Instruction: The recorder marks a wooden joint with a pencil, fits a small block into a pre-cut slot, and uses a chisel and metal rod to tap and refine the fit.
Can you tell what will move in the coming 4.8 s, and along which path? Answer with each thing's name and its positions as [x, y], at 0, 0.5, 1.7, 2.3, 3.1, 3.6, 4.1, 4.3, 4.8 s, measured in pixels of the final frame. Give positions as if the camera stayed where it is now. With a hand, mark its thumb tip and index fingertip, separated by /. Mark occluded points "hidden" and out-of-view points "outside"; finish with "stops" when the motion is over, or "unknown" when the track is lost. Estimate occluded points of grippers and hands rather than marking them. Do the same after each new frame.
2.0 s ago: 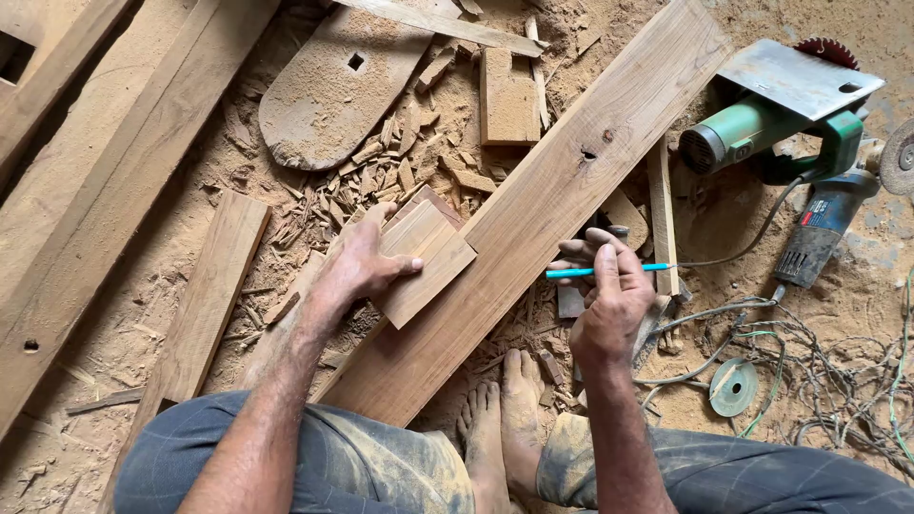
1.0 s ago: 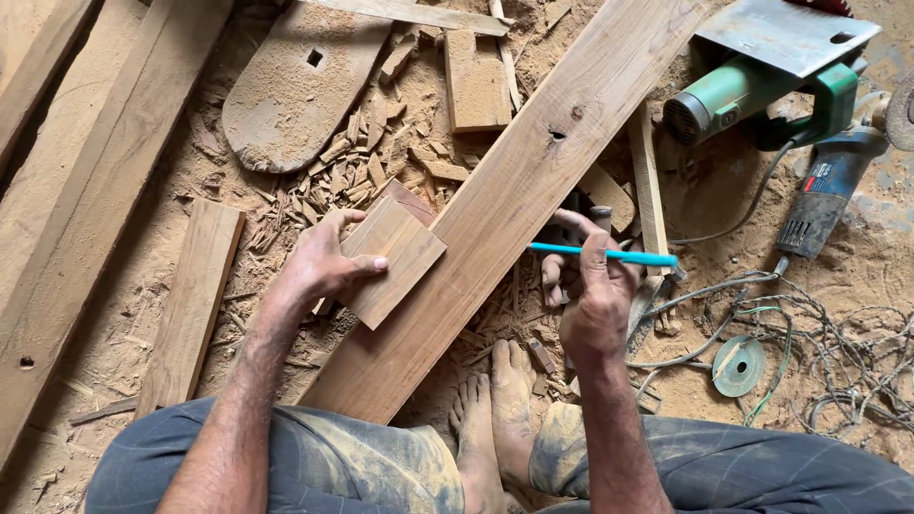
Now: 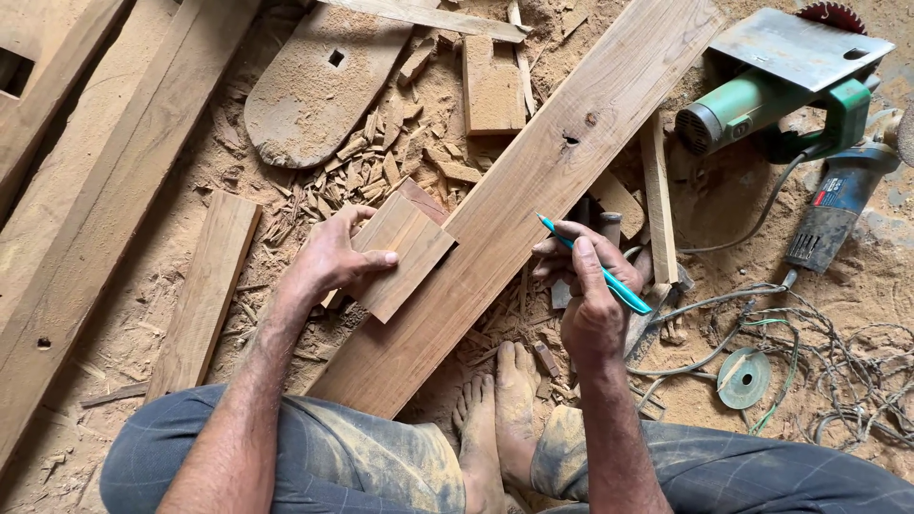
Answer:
teal pencil: [596, 266] [582, 269] [556, 263] [542, 266] [499, 262] [496, 262] [512, 260] [528, 252] [546, 248]
light wooden block with pencil marks: [400, 256] [401, 256] [402, 253] [416, 256] [417, 256] [416, 257] [421, 256] [418, 254] [406, 242]
left hand: [397, 261]/[373, 216] [398, 262]/[376, 213] [392, 246]/[380, 221] [410, 244]/[396, 213] [412, 245]/[387, 209] [411, 245]/[387, 207] [414, 243]/[392, 203] [413, 243]/[392, 205] [393, 231]/[372, 195]
right hand: [585, 239]/[560, 223] [569, 244]/[545, 229] [534, 250]/[531, 226] [521, 254]/[516, 234] [474, 246]/[471, 236] [470, 250]/[466, 237] [485, 246]/[481, 234] [505, 238]/[505, 222] [520, 234]/[522, 218]

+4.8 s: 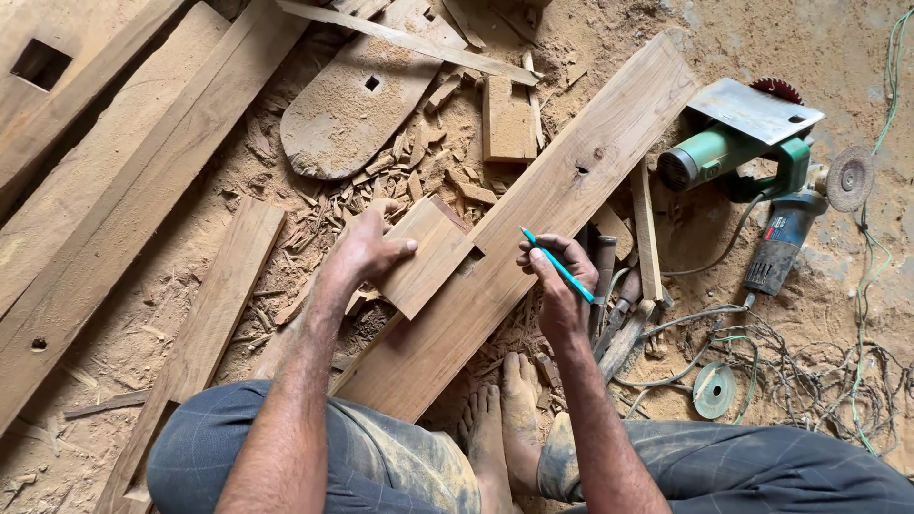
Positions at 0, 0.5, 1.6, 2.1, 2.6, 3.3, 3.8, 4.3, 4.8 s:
teal pencil: [558, 266] [556, 266] [502, 247] [505, 247] [503, 247] [502, 245] [497, 244] [499, 247] [557, 224]
left hand: [414, 245]/[392, 212] [414, 254]/[400, 218] [407, 255]/[381, 215] [411, 254]/[384, 209] [411, 255]/[384, 206] [411, 255]/[386, 208] [413, 255]/[386, 205] [412, 255]/[386, 206] [411, 264]/[380, 217]
right hand: [537, 252]/[537, 239] [533, 253]/[527, 242] [472, 261]/[465, 251] [471, 267]/[475, 261] [469, 269]/[472, 261] [467, 268]/[468, 259] [464, 267]/[460, 255] [464, 269]/[462, 260] [519, 222]/[517, 217]

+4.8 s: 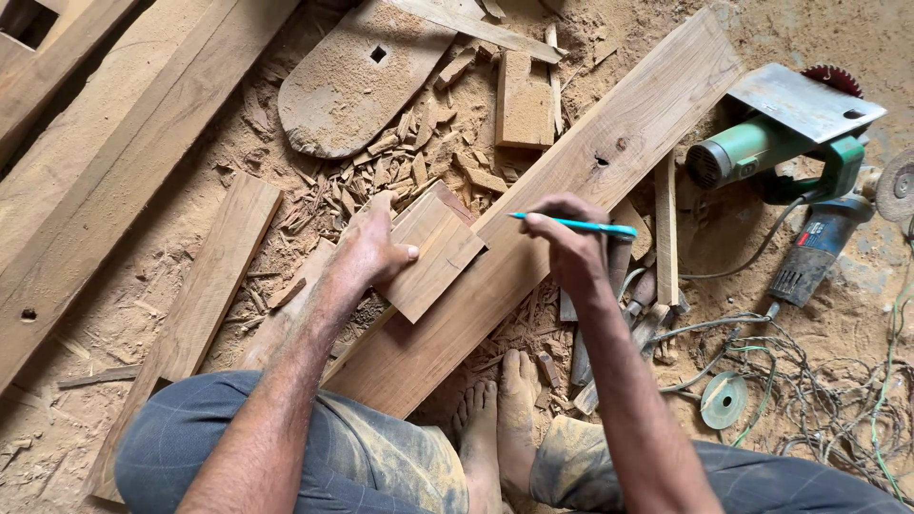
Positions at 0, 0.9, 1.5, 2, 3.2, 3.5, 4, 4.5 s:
teal pencil: [574, 224] [517, 265] [519, 264] [520, 261] [564, 325] stops
light wooden block with pencil marks: [428, 257] [438, 258] [439, 256] [439, 256] [459, 273] [473, 279] [559, 244] [589, 247]
green circular saw: [788, 136] [788, 136] [788, 136] [788, 136] [788, 136] [788, 136] [788, 136] [840, 188]
left hand: [415, 254]/[385, 203] [418, 255]/[397, 200] [417, 253]/[398, 196] [422, 251]/[403, 202] [468, 236]/[445, 187] [469, 237]/[444, 190] [551, 205]/[555, 162] [584, 201]/[603, 171]
right hand: [532, 218]/[531, 212] [488, 245]/[485, 238] [488, 245]/[484, 239] [489, 244]/[485, 237] [577, 315]/[588, 314] outside/[895, 229] [863, 188]/[854, 180] outside

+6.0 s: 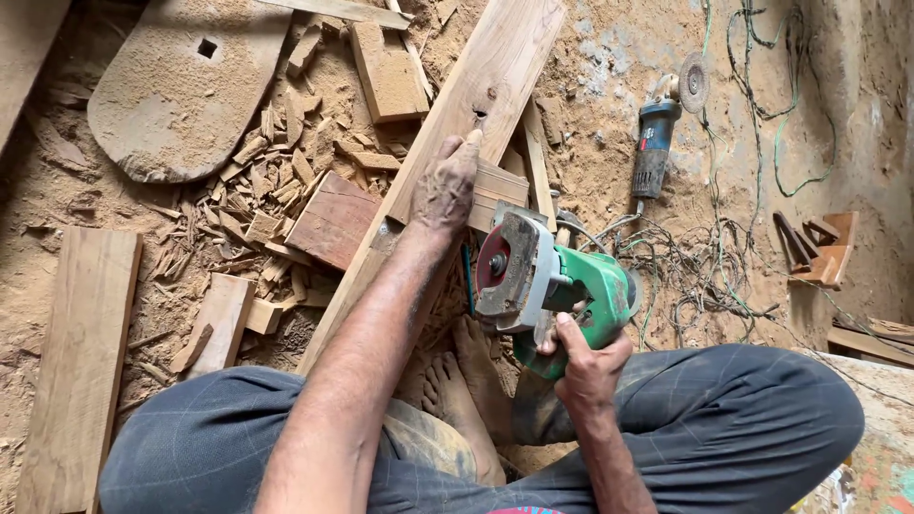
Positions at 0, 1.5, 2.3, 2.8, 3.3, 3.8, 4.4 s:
light wooden block with pencil marks: [488, 197] [478, 195] [409, 138] [336, 94] stops
green circular saw: [554, 290] [552, 248] [627, 227] [651, 244] [657, 251] [619, 252] [564, 260]
wooden offcut strip: hidden hidden hidden hidden [481, 214] [475, 184] [471, 182]
left hand: [454, 164]/[470, 128] [468, 168]/[481, 130] [370, 109]/[386, 96] [481, 192]/[485, 186] [473, 192]/[475, 186] [458, 185]/[470, 149] [453, 190]/[467, 132]
right hand: [560, 317]/[572, 309] [561, 269]/[576, 258] [640, 249]/[654, 237] [657, 260]/[674, 248] [661, 259]/[675, 252] [637, 265]/[645, 254] [573, 282]/[583, 269]

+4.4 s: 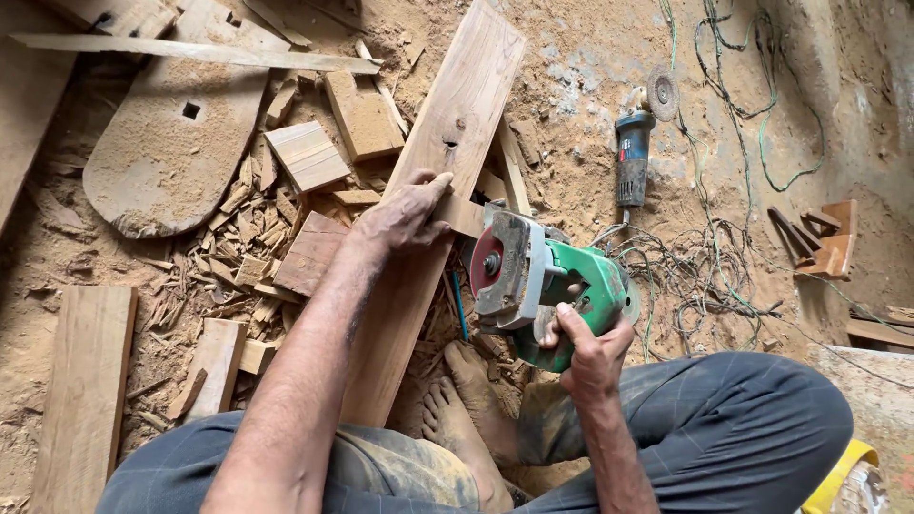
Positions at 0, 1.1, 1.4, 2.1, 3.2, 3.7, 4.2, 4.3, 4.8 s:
green circular saw: [550, 286] [545, 272] [544, 267] [543, 244] [577, 145] [585, 138] [576, 118] stops
wooden offcut strip: [457, 216] [481, 202] [480, 200] [478, 200] [389, 177] [382, 181] [336, 162] [298, 158] [268, 205]
small square wooden plug: hidden hidden hidden hidden [485, 252] [485, 252] [485, 252] [485, 252] [471, 237]
left hand: [441, 226]/[447, 170] [465, 186]/[473, 171] [467, 191]/[475, 175] [461, 209]/[472, 162] [384, 196]/[373, 152] [374, 202]/[370, 154] [343, 175]/[303, 144] [311, 175]/[264, 145] [295, 224]/[280, 187]
right hand: [561, 306]/[570, 292] [555, 298]/[566, 288] [555, 289]/[566, 281] [553, 262]/[569, 247] [626, 157]/[625, 160] [628, 152]/[626, 150] [573, 178]/[570, 179] [500, 214]/[496, 204] [468, 257]/[467, 234]

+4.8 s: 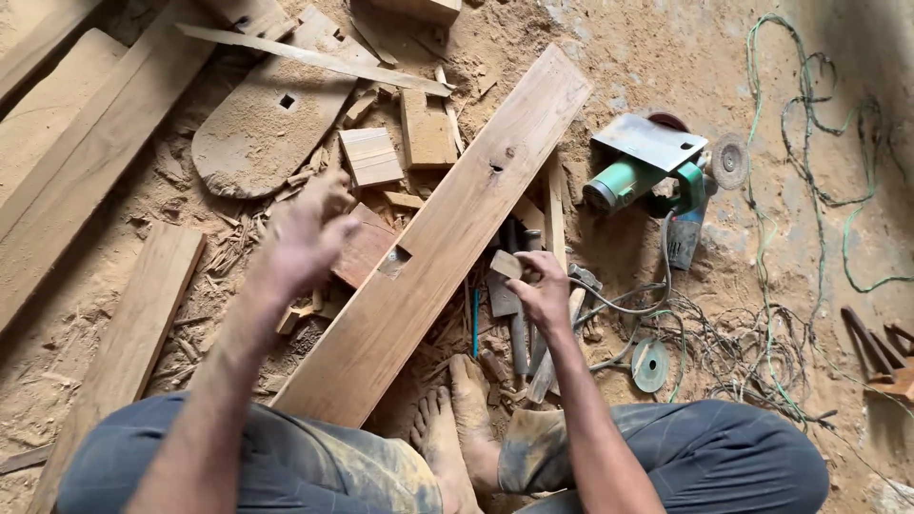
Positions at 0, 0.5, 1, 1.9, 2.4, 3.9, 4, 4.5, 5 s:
small square wooden plug: [507, 266] [425, 261] [439, 227] [423, 228] [427, 231] [407, 204] [404, 200] [400, 210] [403, 215]
left hand: [347, 216]/[342, 179] [431, 269]/[434, 237] [354, 220]/[358, 193] [423, 284]/[422, 252] [417, 282]/[423, 255] [409, 268]/[396, 243] [405, 268]/[390, 235] [405, 271]/[392, 243] [391, 258]/[394, 230]
right hand: [507, 283]/[511, 260] [454, 302]/[469, 271] [470, 286]/[477, 261] [471, 286]/[438, 302] [456, 291]/[443, 284] [460, 289]/[463, 268] [459, 288]/[463, 268] [457, 290]/[460, 269] [457, 294]/[456, 273]

